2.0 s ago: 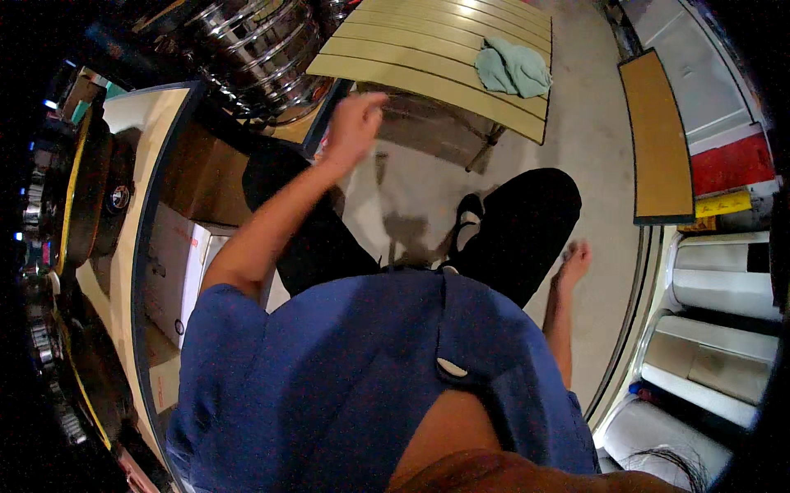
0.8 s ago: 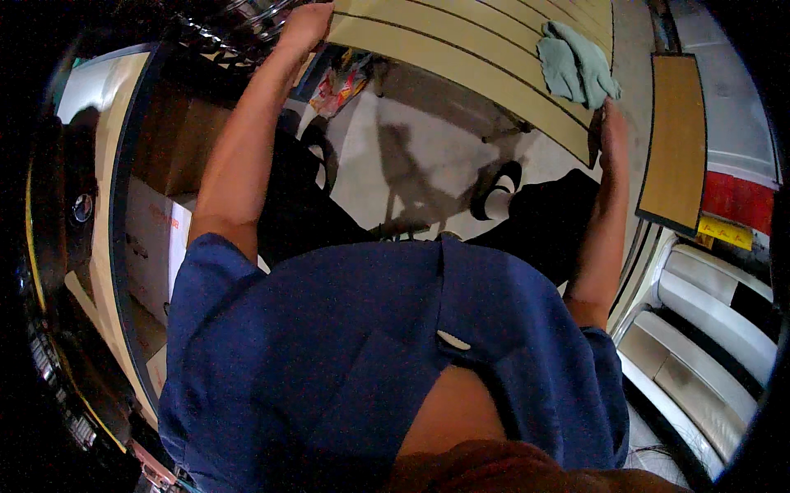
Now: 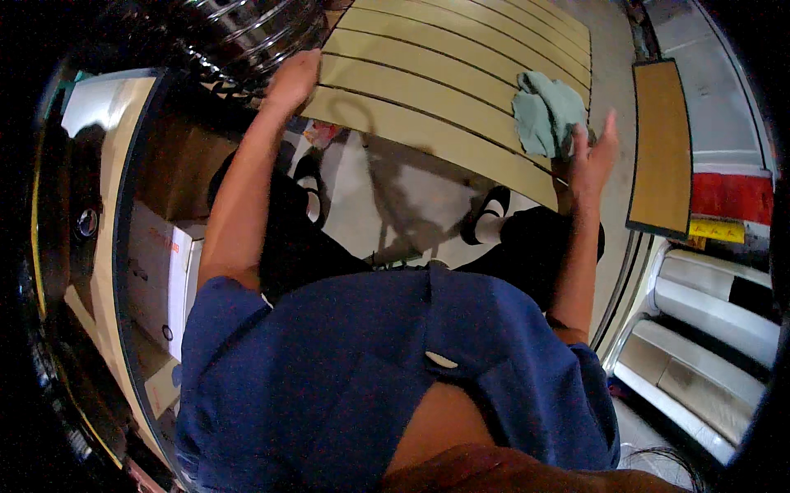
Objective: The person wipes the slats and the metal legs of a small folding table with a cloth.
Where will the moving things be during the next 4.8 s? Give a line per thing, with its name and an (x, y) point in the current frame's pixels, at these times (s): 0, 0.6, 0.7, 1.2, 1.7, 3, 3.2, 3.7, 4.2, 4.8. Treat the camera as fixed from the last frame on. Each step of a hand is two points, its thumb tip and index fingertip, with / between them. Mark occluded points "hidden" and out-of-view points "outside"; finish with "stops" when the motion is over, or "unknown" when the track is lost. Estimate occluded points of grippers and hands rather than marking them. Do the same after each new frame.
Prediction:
small folding table with tan slats: (475, 71) (476, 72) (472, 66) (467, 58) stops
pale green cloth: (547, 113) (427, 69) (451, 68) (470, 2) (419, 50) outside stops
green plastic drink bottle: hidden hidden hidden outside outside outside outside outside outside (197, 11)
left hand: (318, 52)/(316, 56) (332, 53)/(325, 61) (331, 54)/(323, 62) (332, 55)/(324, 69) (339, 55)/(329, 47) (383, 46)/(369, 22) (379, 29)/(378, 10) (350, 34)/(294, 2) (315, 35)/(238, 21) (308, 31)/(267, 19)
right hand: (576, 123)/(603, 110) (445, 97)/(432, 64) (482, 99)/(468, 66) (458, 8)/outside (473, 93)/(449, 59) outside outside outside outside outside

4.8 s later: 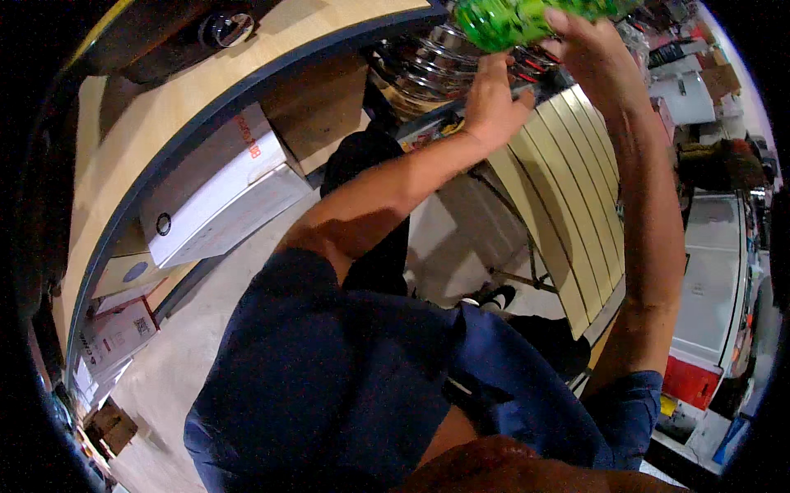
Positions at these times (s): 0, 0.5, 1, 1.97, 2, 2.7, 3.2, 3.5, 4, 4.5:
pale green cloth: (657, 201) (657, 201) (657, 201) (618, 157) (623, 167) (638, 194) (611, 126) (602, 111) (637, 194) (607, 109)
green plastic drink bottle: (525, 12) outside outside stops
left hand: (528, 95)/(510, 55) (526, 100)/(515, 67) (525, 116)/(520, 86) (535, 137)/(511, 101) (535, 138)/(513, 103) (528, 127)/(510, 104) (528, 123)/(513, 102) (527, 126)/(511, 106) (530, 128)/(516, 103) (539, 145)/(517, 97)
right hand: (566, 27)/(548, 13) outside (572, 124)/(581, 106) (613, 155)/(620, 154) (615, 159)/(622, 159) (626, 188)/(633, 187) (581, 119)/(587, 111) (592, 118)/(596, 115) (626, 197)/(634, 195) (586, 79)/(588, 77)

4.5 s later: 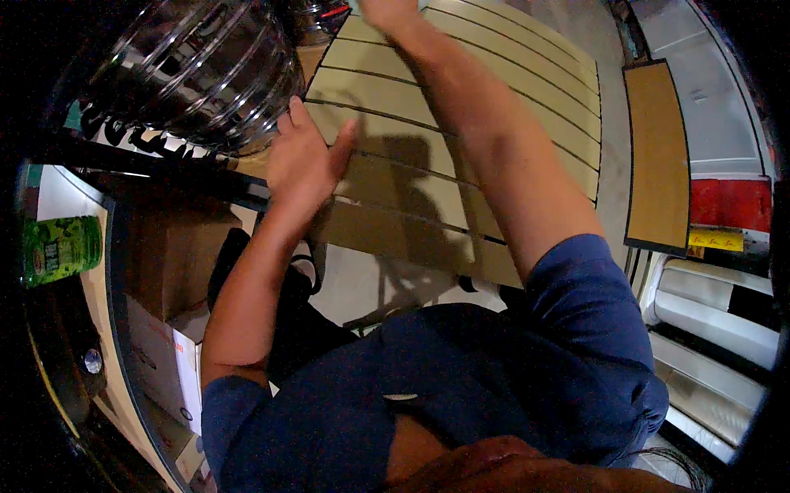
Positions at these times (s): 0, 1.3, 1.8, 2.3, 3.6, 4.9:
pale green cloth: (385, 5) (576, 312) (586, 180) (579, 48) (352, 105) (453, 9)
left hand: (355, 125)/(292, 101) (348, 109)/(290, 86) (349, 112)/(298, 84) (344, 121)/(319, 97) (357, 114)/(312, 95) (353, 112)/(310, 87)
right hand: outside (591, 316)/(602, 294) (585, 183)/(602, 169) (578, 50)/(591, 46) (392, 106)/(377, 83) outside

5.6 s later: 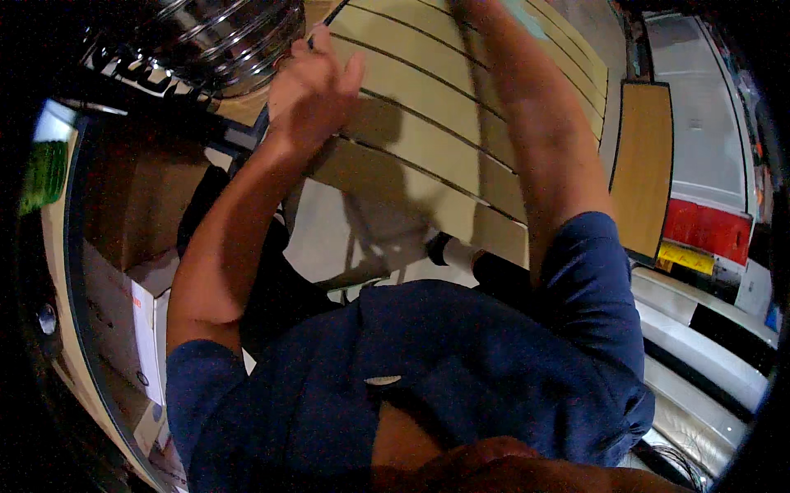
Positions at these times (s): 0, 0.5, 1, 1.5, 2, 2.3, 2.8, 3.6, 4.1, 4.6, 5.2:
small folding table with tan slats: (472, 76) (472, 76) (472, 97) (472, 95) (530, 204) (525, 201) (528, 201) (519, 198) (528, 197) (483, 152) (482, 155)
pale green cloth: (523, 18) (589, 53) (545, 89) (510, 109) (523, 223) (486, 229) (483, 204) (424, 176) (451, 167) (342, 141) (346, 147)
left hand: (351, 64)/(317, 30) (356, 56)/(309, 29) (348, 52)/(317, 33) (331, 37)/(320, 29) (327, 51)/(312, 41) (311, 59)/(296, 44) (329, 76)/(287, 43) (341, 76)/(286, 59) (353, 90)/(318, 70) (344, 79)/(294, 52) (338, 84)/(293, 60)
right hand: outside (565, 5)/(572, 1) (496, 38)/(514, 26) (521, 128)/(538, 110) (567, 205)/(557, 194) (551, 221)/(544, 203) (498, 196)/(507, 188) (413, 181)/(425, 184) (436, 179)/(446, 178) (363, 137)/(382, 142) (365, 143)/(376, 139)

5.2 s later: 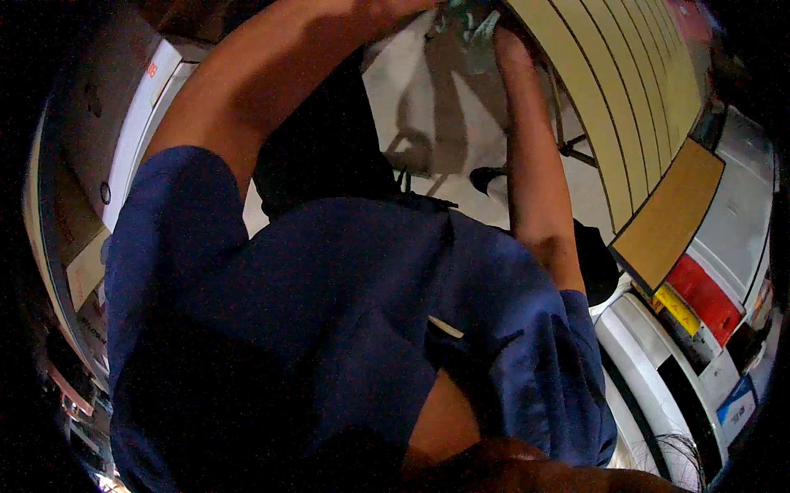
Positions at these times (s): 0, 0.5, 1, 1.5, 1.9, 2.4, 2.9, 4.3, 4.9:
small folding table with tan slats: (622, 86) (630, 101) (633, 105) (635, 112) (633, 148) (633, 147) (635, 150) (628, 82) (629, 105)
pale green cloth: (472, 25) (527, 100) (554, 110) (509, 76) (524, 117) (528, 97) (496, 135) (477, 65) (476, 56)
left hand: outside outside outside outside outside outside outside (510, 10)/outside outside
right hand: (496, 29)/(502, 34) (529, 126)/(538, 126) (602, 126)/(598, 113) (535, 86)/(553, 87) (518, 110)/(527, 112) (531, 123)/(551, 119) (510, 138)/(521, 139) (556, 80)/(545, 64) (523, 56)/(509, 45)

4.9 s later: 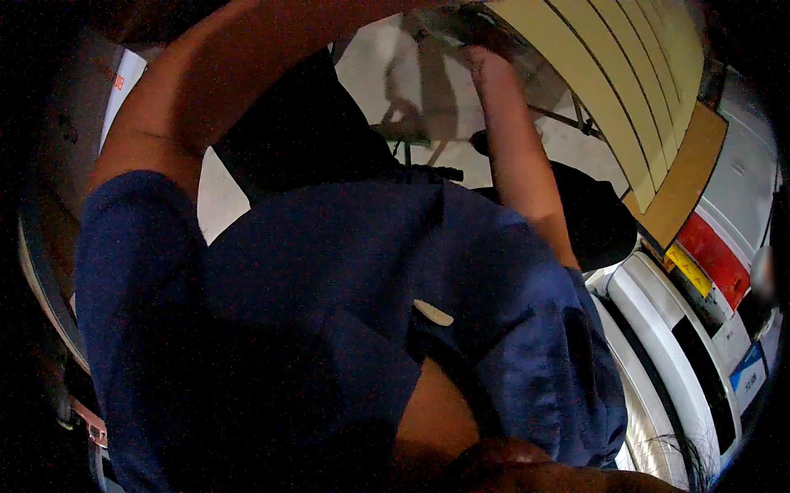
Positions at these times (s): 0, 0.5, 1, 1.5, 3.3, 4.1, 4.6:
small folding table with tan slats: (623, 71) (635, 67) (670, 82) (671, 92) (617, 9) (632, 13) (609, 18)
pale green cloth: (463, 27) (513, 78) (568, 24) (505, 33) (525, 7) (603, 20) (555, 2)
right hand: (512, 24)/(497, 14) (542, 65)/(529, 56) outside (552, 5)/(560, 4) (515, 17)/(543, 8) (636, 36)/(647, 34) (550, 15)/(555, 1)

